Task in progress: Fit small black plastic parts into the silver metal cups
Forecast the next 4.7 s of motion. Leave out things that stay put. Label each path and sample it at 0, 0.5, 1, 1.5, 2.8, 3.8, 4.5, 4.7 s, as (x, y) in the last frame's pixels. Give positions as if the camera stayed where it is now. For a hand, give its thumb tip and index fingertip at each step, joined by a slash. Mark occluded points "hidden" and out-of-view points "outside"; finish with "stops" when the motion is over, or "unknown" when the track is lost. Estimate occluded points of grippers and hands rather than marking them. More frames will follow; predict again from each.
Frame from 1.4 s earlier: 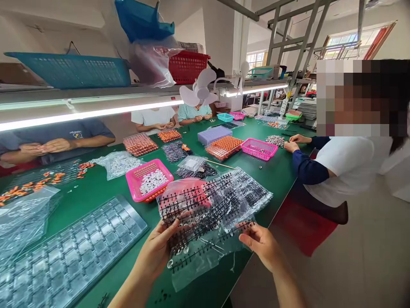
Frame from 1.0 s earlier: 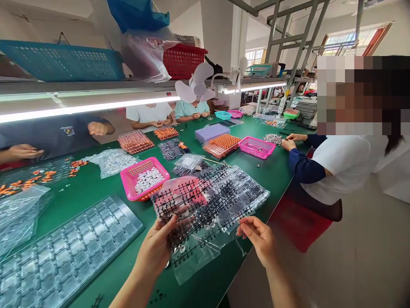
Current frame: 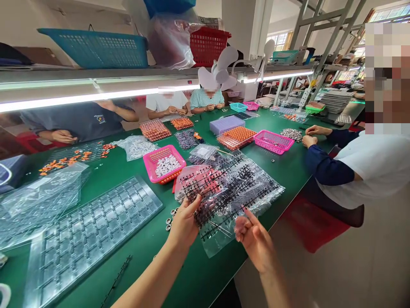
clear bag of black plastic part strips: (224, 201) (225, 200) (225, 206) (223, 212) (246, 190) (248, 173) (244, 188) (240, 187)
left hand: (204, 195)/(202, 187) (204, 195)/(202, 186) (205, 200)/(203, 190) (200, 206)/(201, 196) (219, 183)/(210, 173) (234, 202)/(231, 196) (252, 201)/(251, 201) (254, 201)/(252, 199)
right hand: (257, 226)/(245, 208) (238, 228)/(234, 232) (237, 240)/(234, 246) (273, 209)/(263, 204) (275, 182)/(273, 184) (283, 170)/(279, 168) (268, 208)/(265, 201) (274, 214)/(270, 206)

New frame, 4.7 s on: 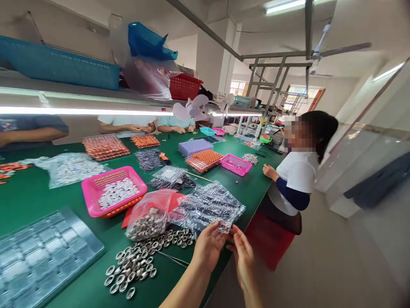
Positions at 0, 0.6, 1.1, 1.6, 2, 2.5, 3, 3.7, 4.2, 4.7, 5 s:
black tweezers: hidden (254, 163) (252, 181) (247, 206) (243, 242) (232, 249) (232, 248) (228, 241) (240, 267) (234, 269) (234, 267)
left hand: (221, 224)/(219, 221) (221, 231)/(220, 228) (221, 231)/(221, 230) (220, 230)/(222, 230) (222, 231)/(221, 231) (222, 231)/(221, 231) (222, 230)/(222, 231) (221, 230)/(222, 231) (220, 238)/(219, 240) (220, 236)/(220, 241) (220, 238)/(220, 237)
right hand: (239, 234)/(235, 226) (262, 230)/(259, 227) (255, 185)/(258, 182) (252, 208)/(247, 206) (246, 254)/(241, 247) (239, 259)/(233, 254) (238, 266)/(232, 255) (236, 260)/(233, 267) (243, 280)/(237, 275) (238, 284)/(232, 277) (238, 284)/(232, 277)

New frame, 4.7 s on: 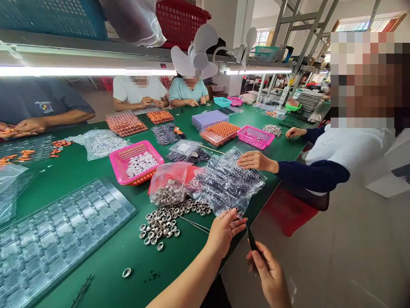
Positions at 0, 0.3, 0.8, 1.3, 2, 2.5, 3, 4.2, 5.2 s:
clear bag of black plastic part strips: (226, 186) (227, 183) (231, 175) (222, 164) (228, 166) (236, 190) (231, 201) stops
black tweezers: (252, 246) (254, 246) (256, 245) (258, 250) (258, 251) (271, 246) (275, 265) (265, 263) hidden
left hand: (237, 209)/(236, 213) (237, 211)/(236, 209) (224, 186)/(219, 187) (212, 170)/(211, 174) (209, 180)/(208, 188) (248, 210)/(246, 208) (246, 223)/(245, 223) (251, 226)/(247, 226) (251, 227)/(248, 226)
right hand: (255, 253)/(249, 245) (256, 253)/(249, 245) (259, 252)/(251, 244) (260, 256)/(251, 248) (262, 257)/(252, 252) (273, 254)/(267, 245) (274, 271)/(269, 256) (265, 271)/(258, 262) unknown

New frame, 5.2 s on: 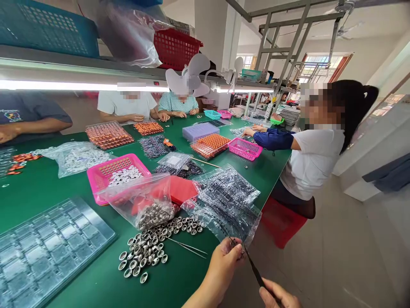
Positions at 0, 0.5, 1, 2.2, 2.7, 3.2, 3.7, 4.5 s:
clear bag of black plastic part strips: (223, 216) (222, 219) (223, 222) (232, 219) (247, 205) (253, 208) (223, 233) (224, 251)
black tweezers: hidden hidden (277, 276) hidden (308, 209) (320, 222) (237, 266) (244, 238)
left hand: (245, 243)/(242, 243) (245, 243)/(240, 243) (239, 238)/(238, 238) (237, 241)/(241, 234) (227, 228)/(231, 220) (231, 231)/(232, 225) (195, 210)/(219, 210) (212, 225)/(223, 210)

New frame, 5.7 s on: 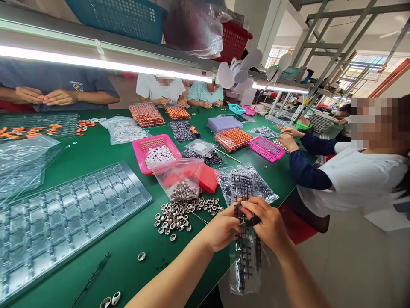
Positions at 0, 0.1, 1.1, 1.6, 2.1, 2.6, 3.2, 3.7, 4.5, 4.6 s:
clear bag of black plastic part strips: (245, 235) (245, 235) (245, 232) (247, 236) (252, 247) (253, 253) (250, 247) (243, 246) (230, 203) (232, 194)
black tweezers: (251, 222) (245, 228) (289, 204) (297, 223) (271, 229) (264, 241) (306, 209) (301, 207) (304, 206) (305, 207)
left hand: (243, 230)/(252, 207) (243, 229)/(250, 209) (239, 230)/(251, 202) (239, 233)/(251, 201) (253, 251)/(266, 210) (267, 238)/(275, 218) (251, 226)/(258, 207) (242, 219)/(251, 202) (210, 182)/(222, 176) (212, 173)/(225, 169)
right hand: (247, 210)/(241, 204) (247, 211)/(239, 205) (272, 198)/(270, 199) (276, 215)/(276, 204) (261, 216)/(257, 208) (265, 217)/(261, 212) (287, 207)/(288, 190) (284, 206)/(281, 210) (287, 202)/(283, 203) (288, 199)/(284, 202)

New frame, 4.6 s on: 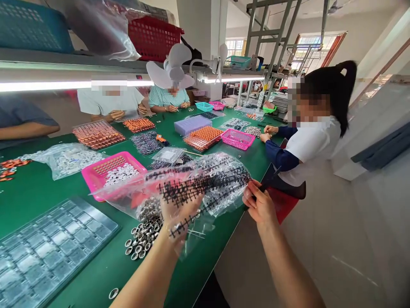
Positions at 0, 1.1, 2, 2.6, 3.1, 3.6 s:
clear bag of black plastic part strips: (199, 195) (221, 202) (219, 202) (218, 202) (218, 203) (222, 207)
black tweezers: (266, 186) (268, 230) (252, 231) (247, 236) (247, 239) (256, 226)
left hand: (175, 180)/(189, 172) (234, 220)/(232, 215) (238, 223)/(234, 217) (238, 221)/(235, 218) (237, 220)/(235, 219) (227, 214)/(230, 217)
right hand: (250, 183)/(250, 187) (253, 222)/(253, 219) (244, 226)/(241, 218) (244, 226)/(238, 219) (246, 226)/(241, 223) (249, 220)/(247, 214)

